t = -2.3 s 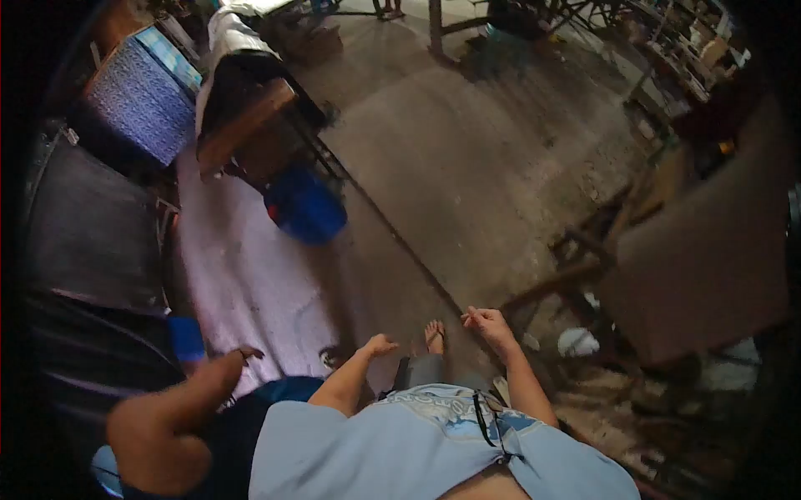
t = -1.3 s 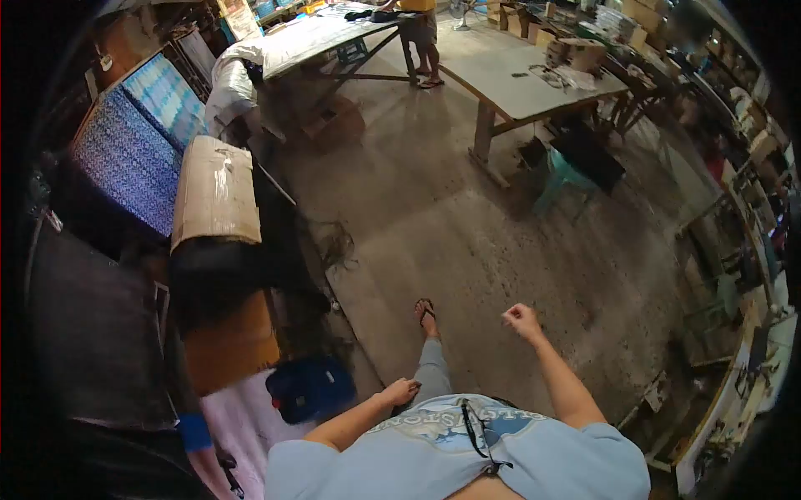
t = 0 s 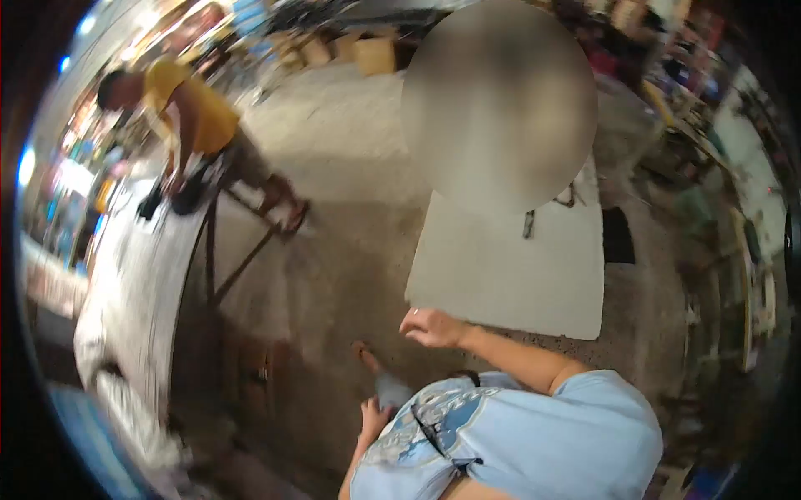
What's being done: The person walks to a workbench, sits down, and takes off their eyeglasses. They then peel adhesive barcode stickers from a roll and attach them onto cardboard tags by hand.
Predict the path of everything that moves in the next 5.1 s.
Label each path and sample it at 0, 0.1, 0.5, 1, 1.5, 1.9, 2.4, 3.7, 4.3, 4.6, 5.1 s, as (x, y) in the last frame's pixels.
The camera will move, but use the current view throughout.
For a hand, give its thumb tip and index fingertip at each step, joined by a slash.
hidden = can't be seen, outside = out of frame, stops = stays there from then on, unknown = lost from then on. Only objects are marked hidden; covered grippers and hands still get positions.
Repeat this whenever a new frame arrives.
left hand: (389, 404)/(376, 395) (366, 384)/(358, 380) (296, 292)/(297, 294) (337, 153)/(340, 158) (320, 109)/(321, 112) (313, 70)/(313, 73) (300, 68)/(296, 71) (215, 81)/(215, 83) (182, 99)/(183, 102) (172, 104)/(174, 105) (160, 113)/(161, 113)
right hand: (412, 337)/(404, 328) (385, 306)/(380, 298) (474, 79)/(487, 67) outside outside/(374, 1) outside (288, 29)/(288, 31) (211, 76)/(212, 77) (211, 90)/(214, 90) (191, 94)/(192, 95) (163, 113)/(164, 114)

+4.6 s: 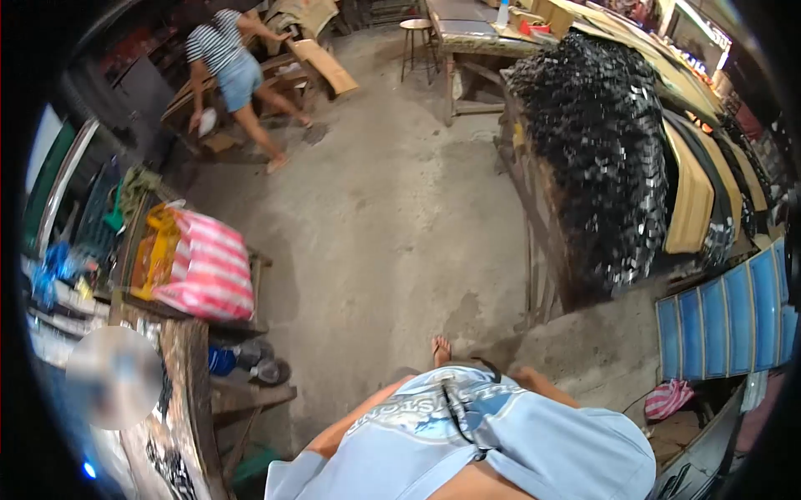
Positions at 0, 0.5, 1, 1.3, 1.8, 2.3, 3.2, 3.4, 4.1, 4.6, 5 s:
left hand: (426, 379)/(428, 384) (413, 217)/(415, 220) (432, 136)/(431, 139) (439, 94)/(435, 95) (471, 49)/(472, 50) (535, 53)/(535, 57) (606, 116)/(604, 115) (623, 118)/(621, 117) (653, 114)/(652, 115) (660, 125)/(657, 126) (667, 116)/(666, 117)
right hand: (513, 374)/(512, 373) (434, 194)/(435, 195) (452, 146)/(455, 152) (460, 105)/(462, 108) (489, 73)/(492, 77) (542, 70)/(545, 73) (628, 77)/(632, 81) (641, 81)/(642, 86) (663, 90)/(662, 91) (689, 105)/(689, 108) (693, 107)/(693, 109)

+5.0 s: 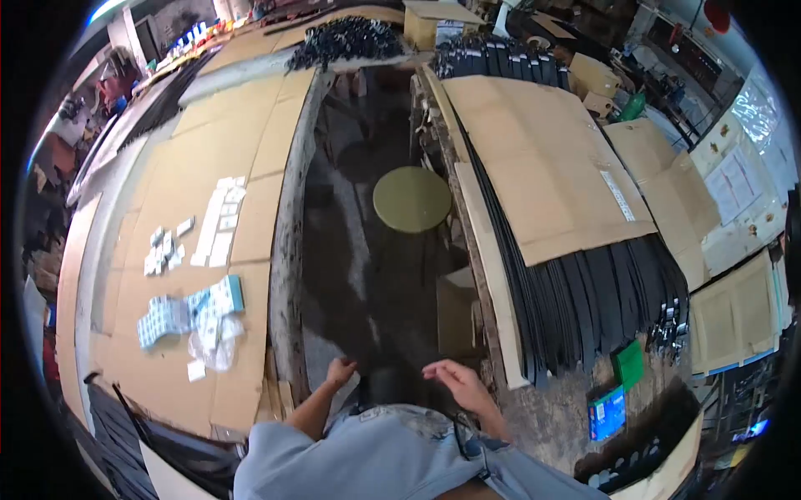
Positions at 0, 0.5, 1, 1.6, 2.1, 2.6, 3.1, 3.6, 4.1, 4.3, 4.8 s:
round olive-green stool: (412, 199) (412, 199) (408, 197) (382, 221) (360, 234) hidden hidden hidden hidden hidden hidden
left hand: (358, 366)/(356, 366) (355, 330)/(354, 329) (319, 306)/(323, 306) (261, 314)/(270, 309) (249, 327)/(253, 321) (247, 323)/(248, 333) (251, 314)/(251, 318) (250, 320)/(258, 320) (158, 247)/(147, 239) (225, 93)/(212, 66) (215, 121)/(197, 90)
right hand: (434, 374)/(430, 369) (385, 277)/(388, 274) (413, 230)/(406, 234) (392, 265)/(391, 266) (358, 281)/(355, 281) (315, 231)/(318, 229) (313, 211)/(316, 215) (315, 228)/(316, 237) (321, 168)/(317, 177) (265, 97)/(253, 95) (267, 75)/(256, 69)

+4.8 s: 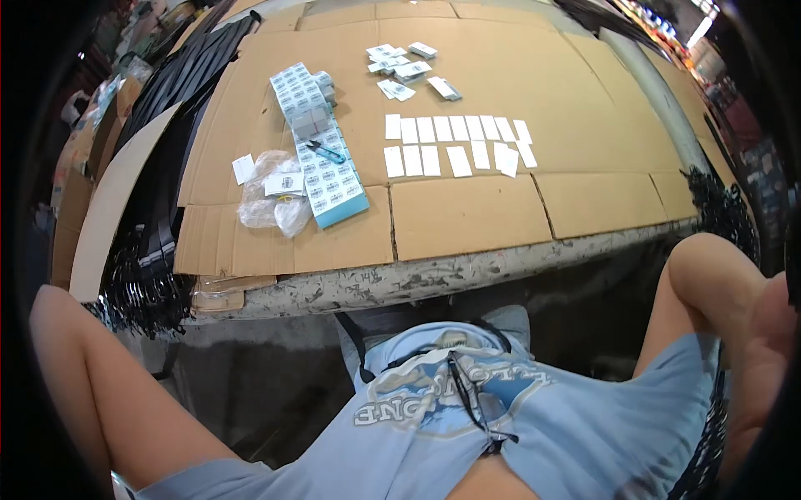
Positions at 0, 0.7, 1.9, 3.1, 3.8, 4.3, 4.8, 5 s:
black-framed eyeglasses: hidden hidden hidden hidden (488, 340) (477, 305) (492, 141) (460, 174)
grey and white barcode tag: (459, 161) (459, 161) (459, 161) (433, 186) (433, 195) stops
right hand: (739, 243)/(745, 200) (716, 135)/(728, 86) (486, 175)/(488, 159) (435, 168)/(438, 167) (516, 330)/(482, 332) (522, 304)/(499, 305) (519, 142)/(496, 121) (472, 188)/(468, 156)

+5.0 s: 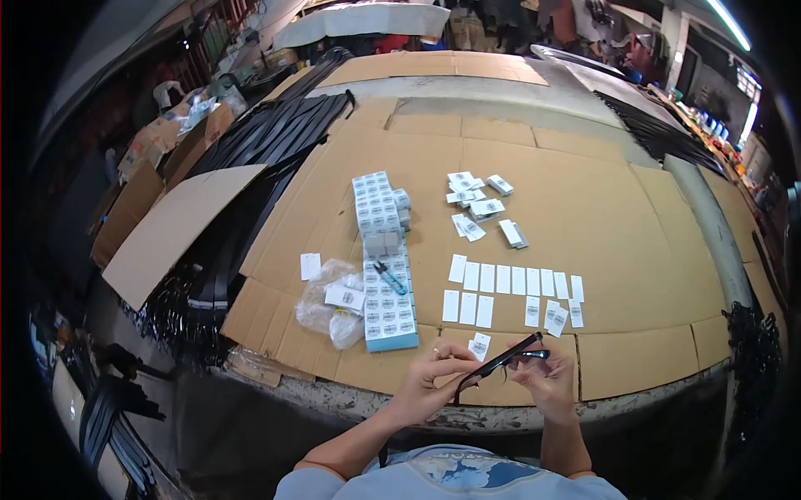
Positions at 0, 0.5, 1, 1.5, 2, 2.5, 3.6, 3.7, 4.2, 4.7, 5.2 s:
black-framed eyeglasses: (503, 360) (487, 380) (508, 385) (521, 430) hidden hidden hidden hidden hidden hidden hidden
grey and white barcode tag: (479, 345) (479, 345) (479, 345) (479, 345) (479, 345) (479, 345) (479, 346) (480, 345) (492, 316) (471, 308) (473, 311)
left hand: (472, 379)/(482, 364) (467, 390)/(466, 385) (442, 402)/(439, 376) outside/(364, 480) outside outside (458, 342)/(464, 329) (465, 328)/(472, 316) (479, 317)/(484, 315) (462, 310)/(464, 313) (465, 312)/(468, 314)
right hand: (510, 376)/(514, 346) (516, 369)/(508, 355) (567, 378)/(583, 361) (614, 452)/(626, 435) outside/(695, 483) unknown

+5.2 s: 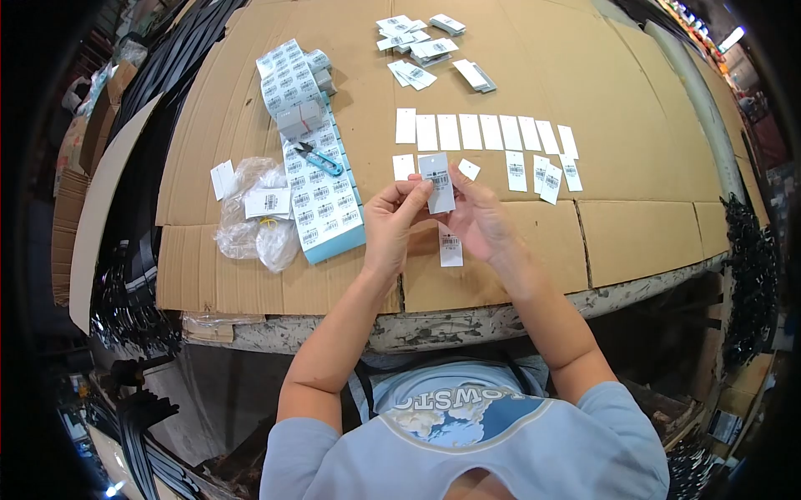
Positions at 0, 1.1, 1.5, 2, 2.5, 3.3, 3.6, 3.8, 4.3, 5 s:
grey and white barcode tag: (437, 182) (441, 191) (446, 199) (449, 187) (437, 194) (443, 188) (435, 180) (442, 176) (437, 175) (427, 171)
left hand: (424, 185)/(430, 188) (427, 189)/(429, 199) (433, 192)/(438, 185) (426, 190)/(442, 194) (414, 179)/(438, 182) (427, 187)/(432, 193) (410, 178)/(422, 184) (408, 176)/(428, 185) (421, 183)/(427, 185) (412, 175)/(422, 183)
right hand: (461, 162)/(425, 171) (465, 164)/(415, 173) (468, 173)/(419, 183) (464, 170)/(453, 175) (449, 179)/(444, 183) (453, 171)/(450, 180) (442, 179)/(439, 189) (446, 174)/(444, 188) (442, 178)/(440, 189) (459, 163)/(437, 177)

